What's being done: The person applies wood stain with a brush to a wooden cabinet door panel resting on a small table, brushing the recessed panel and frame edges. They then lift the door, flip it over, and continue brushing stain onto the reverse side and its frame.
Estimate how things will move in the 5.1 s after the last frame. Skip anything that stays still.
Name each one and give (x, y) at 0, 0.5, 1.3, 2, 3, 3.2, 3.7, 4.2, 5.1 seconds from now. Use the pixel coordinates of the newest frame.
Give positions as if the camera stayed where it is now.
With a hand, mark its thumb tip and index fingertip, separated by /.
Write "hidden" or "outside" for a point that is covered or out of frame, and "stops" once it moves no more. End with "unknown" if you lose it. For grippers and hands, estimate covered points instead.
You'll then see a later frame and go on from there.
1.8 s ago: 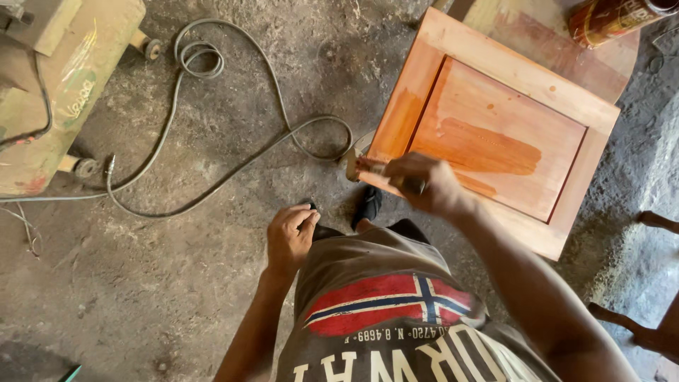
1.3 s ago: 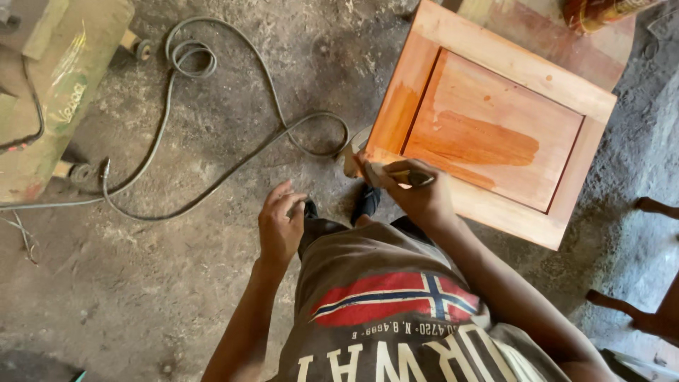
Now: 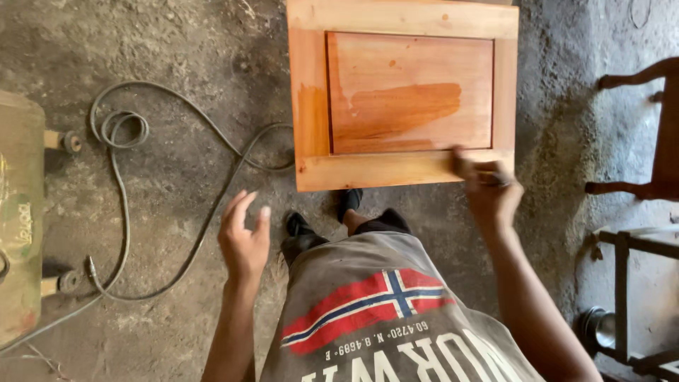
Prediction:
paintbrush with yellow and black handle: (480, 172) (446, 158) (353, 131) (322, 94) outside (379, 0) outside (374, 24) (487, 176)
left hand: (265, 210)/(251, 195) (288, 207)/(279, 190) (271, 233)/(263, 229) (290, 221)/(280, 214) (279, 216)/(268, 209) (279, 216)/(268, 209) (280, 216)/(268, 209) (265, 236)/(260, 227) (269, 220)/(270, 214)
right hand: (473, 161)/(472, 167) (441, 157)/(438, 156) (360, 112)/(354, 107) (327, 101)/(319, 94) outside outside outside (350, 27)/(359, 44) (478, 173)/(480, 175)

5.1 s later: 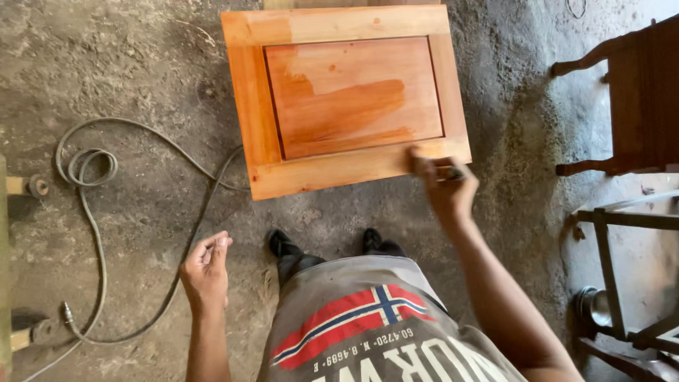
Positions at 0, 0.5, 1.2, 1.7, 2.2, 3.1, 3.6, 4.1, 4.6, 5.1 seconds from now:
paintbrush with yellow and black handle: (435, 168) (491, 195) (577, 119) outside outside outside (353, 75) (362, 104) (328, 144) (416, 67)
left hand: (224, 241)/(225, 235) (362, 214)/(354, 207) (434, 129)/(419, 121) (446, 98)/(422, 87) (432, 148)/(410, 159) (497, 140)/(484, 160) (512, 159)/(505, 180) (520, 150)/(516, 180) stops
right hand: (425, 166)/(428, 168) (495, 192)/(493, 187) (580, 112)/(574, 114) outside outside outside (356, 78)/(351, 76) (376, 112)/(372, 112) (347, 164)/(344, 155) (421, 81)/(418, 80)

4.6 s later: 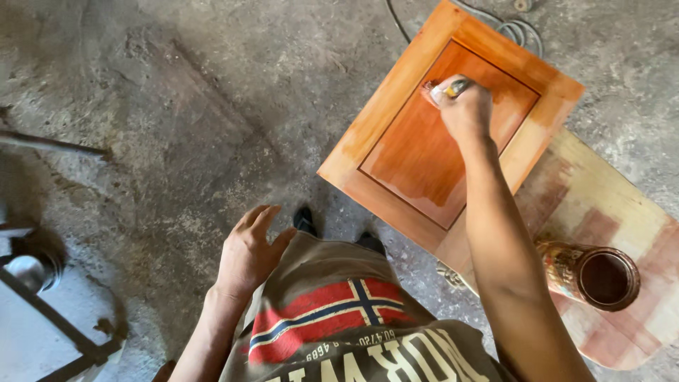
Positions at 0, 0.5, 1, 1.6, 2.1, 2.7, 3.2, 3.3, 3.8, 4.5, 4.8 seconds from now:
paintbrush with yellow and black handle: (446, 90) (439, 217) (445, 226) (473, 217) (502, 164) (442, 204) (450, 148) (479, 119) (527, 88) (532, 140) (522, 187)
left hand: (291, 231)/(275, 207) (293, 230)/(278, 205) (358, 225)/(349, 196) (378, 217)/(353, 190) (382, 222)/(349, 197) (390, 240)/(360, 210) (383, 244)/(359, 214) (381, 245)/(358, 216) (378, 248)/(358, 220) (376, 253)/(360, 218) (375, 249)/(364, 206)
right hand: (417, 94)/(424, 103) (424, 212)/(427, 211) (436, 225)/(439, 227) (465, 213)/(471, 211) (483, 175)/(491, 174) (447, 201)/(451, 196) (448, 141)/(460, 145) (459, 119)/(475, 128) (499, 87)/(510, 94) (525, 133)/(523, 143) (505, 184)/(504, 188)

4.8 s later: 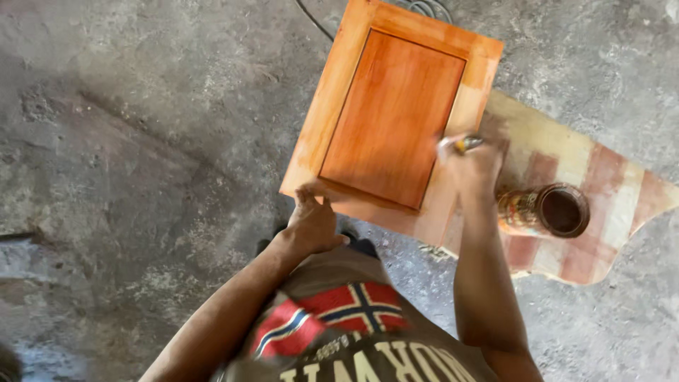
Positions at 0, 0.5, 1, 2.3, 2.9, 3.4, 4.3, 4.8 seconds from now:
paintbrush with yellow and black handle: (458, 145) (436, 234) (437, 244) (348, 218) (320, 175) (316, 199) (339, 200) (337, 255)
left hand: (345, 243)/(323, 205) (261, 245)/(261, 210) (262, 234)/(260, 203) (253, 229)/(252, 204) (239, 237)/(237, 216) (228, 213)/(223, 191) (241, 230)/(238, 208) (250, 240)/(247, 215)
right hand: (444, 147)/(444, 151) (423, 217)/(422, 217) (419, 230)/(421, 229) (343, 220)/(351, 211) (316, 192)/(318, 182) (310, 196)/(309, 186) (332, 206)/(334, 200) (331, 258)/(338, 249)

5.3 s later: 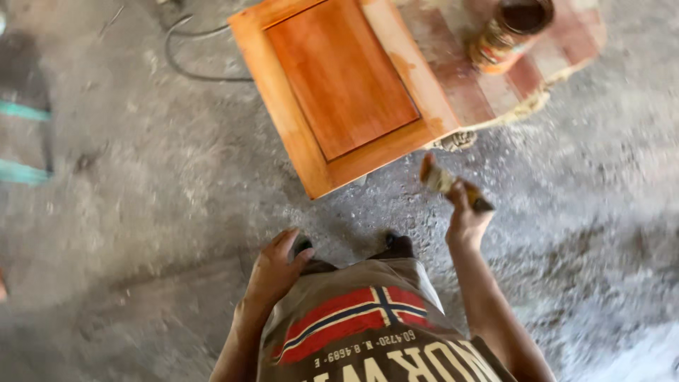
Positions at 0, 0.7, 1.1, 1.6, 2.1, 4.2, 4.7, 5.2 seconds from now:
paintbrush with yellow and black handle: (456, 186) (359, 233) (372, 231) (339, 183) (289, 146) (402, 102) (282, 3) (246, 37)
left hand: (308, 252)/(296, 229) (231, 232)/(228, 209) (234, 240)/(231, 218) (221, 240)/(217, 221) (263, 247)/(264, 236) (359, 223)/(354, 223) (360, 304)/(347, 307) (355, 256)/(335, 253)
right hand: (458, 183)/(459, 180) (366, 233)/(368, 228) (371, 228)/(374, 222) (338, 186)/(344, 180) (291, 156)/(292, 147) (403, 107)/(399, 99) (271, 18)/(279, 22) (242, 41)/(254, 39)

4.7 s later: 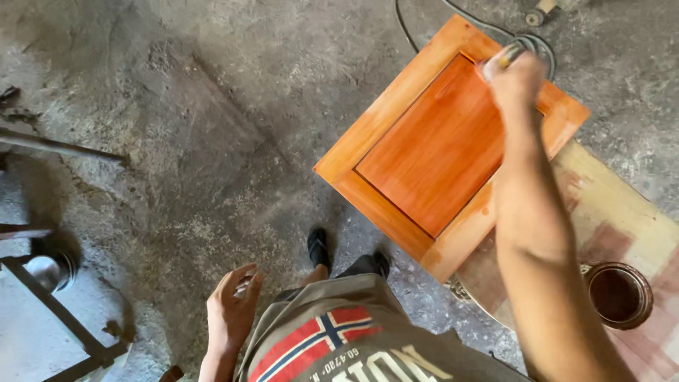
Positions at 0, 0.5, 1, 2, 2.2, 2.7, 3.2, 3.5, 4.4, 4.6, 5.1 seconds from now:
paintbrush with yellow and black handle: (501, 59) (451, 46) (475, 52) (565, 221) outside (647, 311) outside (489, 258) (506, 215) (481, 226) (478, 231)
left hand: (258, 275)/(252, 264) (294, 251)/(289, 233) (268, 244)/(262, 228) (289, 224)/(288, 208) (311, 227)/(311, 211) (341, 251)/(344, 232) (338, 248)/(339, 229) (328, 247)/(328, 228) (307, 239)/(307, 222) (309, 220)/(312, 203) (297, 202)/(303, 186)
right hand: (479, 58)/(480, 67) (445, 44)/(453, 53) (465, 36)/(476, 36) (555, 215)/(570, 217) outside (636, 300)/(637, 306) outside (489, 254)/(495, 249) (499, 207)/(506, 210) (468, 222)/(473, 235) (470, 225)/(479, 235)

